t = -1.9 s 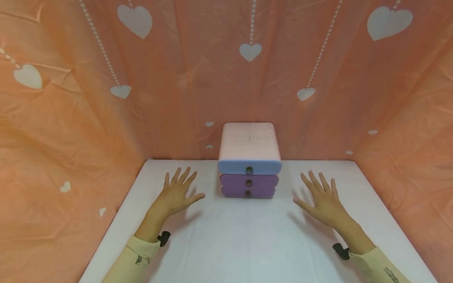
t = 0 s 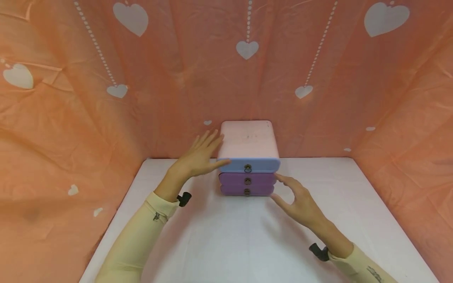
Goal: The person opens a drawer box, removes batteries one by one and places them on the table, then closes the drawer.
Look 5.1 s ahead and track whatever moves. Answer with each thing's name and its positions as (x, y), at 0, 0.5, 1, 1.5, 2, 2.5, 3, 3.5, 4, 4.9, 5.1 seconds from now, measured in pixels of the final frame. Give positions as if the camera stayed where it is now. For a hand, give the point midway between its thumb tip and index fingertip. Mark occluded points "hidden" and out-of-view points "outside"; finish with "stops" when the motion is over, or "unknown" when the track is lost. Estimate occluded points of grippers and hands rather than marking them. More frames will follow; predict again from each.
left hand: (223, 147) (229, 141) (236, 137) unknown
right hand: (270, 186) (261, 185) (253, 182) (249, 180) (248, 178) (247, 178) (242, 175) (243, 175) (245, 176) (245, 184) (245, 186)

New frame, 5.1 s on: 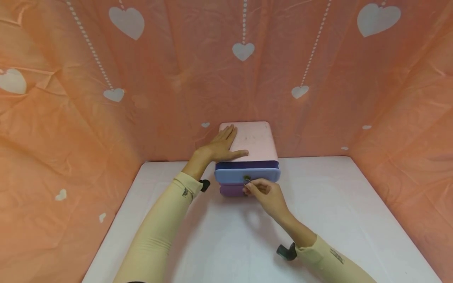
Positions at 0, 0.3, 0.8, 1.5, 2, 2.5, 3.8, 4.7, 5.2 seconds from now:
blue plastic drawer with ring pull: (247, 173) (247, 174) (248, 176) (248, 178) (248, 180) (249, 182) (250, 186) stops
right hand: (244, 186) (244, 190) (244, 194) (245, 199) (246, 204) (246, 208) (248, 218) (249, 224) (249, 225)

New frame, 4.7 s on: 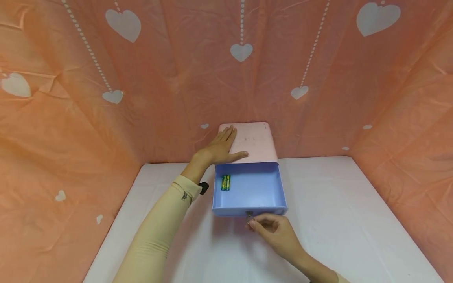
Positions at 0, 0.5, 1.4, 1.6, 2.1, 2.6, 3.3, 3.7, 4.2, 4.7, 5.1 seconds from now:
right hand: (247, 225) (248, 227) (248, 230) (248, 229) (248, 232) (248, 233) (244, 229) (239, 213) (231, 194) (229, 185) (227, 184)

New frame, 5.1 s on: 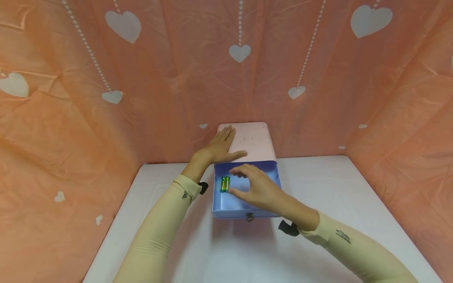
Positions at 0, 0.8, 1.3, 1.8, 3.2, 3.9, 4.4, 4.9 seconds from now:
green and gold battery: (227, 184) (227, 184) (227, 184) (227, 184) (228, 184) (229, 184) (230, 183) (236, 179)

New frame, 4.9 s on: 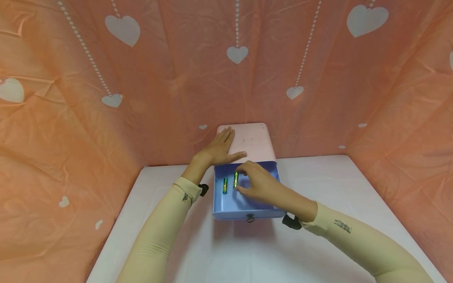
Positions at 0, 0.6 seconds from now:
green and gold battery: (236, 180) (250, 173)
right hand: (233, 181) (247, 176)

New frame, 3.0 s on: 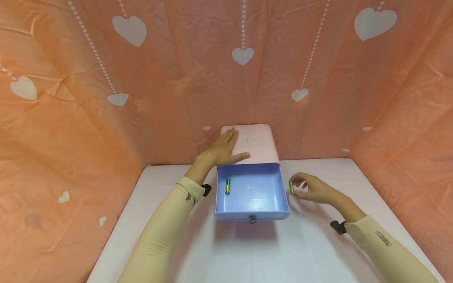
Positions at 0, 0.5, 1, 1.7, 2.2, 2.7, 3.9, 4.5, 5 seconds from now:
green and gold battery: (291, 186) (295, 192) stops
right hand: (290, 189) (293, 192) (295, 195) (294, 196) (295, 193) (296, 185) (280, 176) (260, 181) (247, 184)

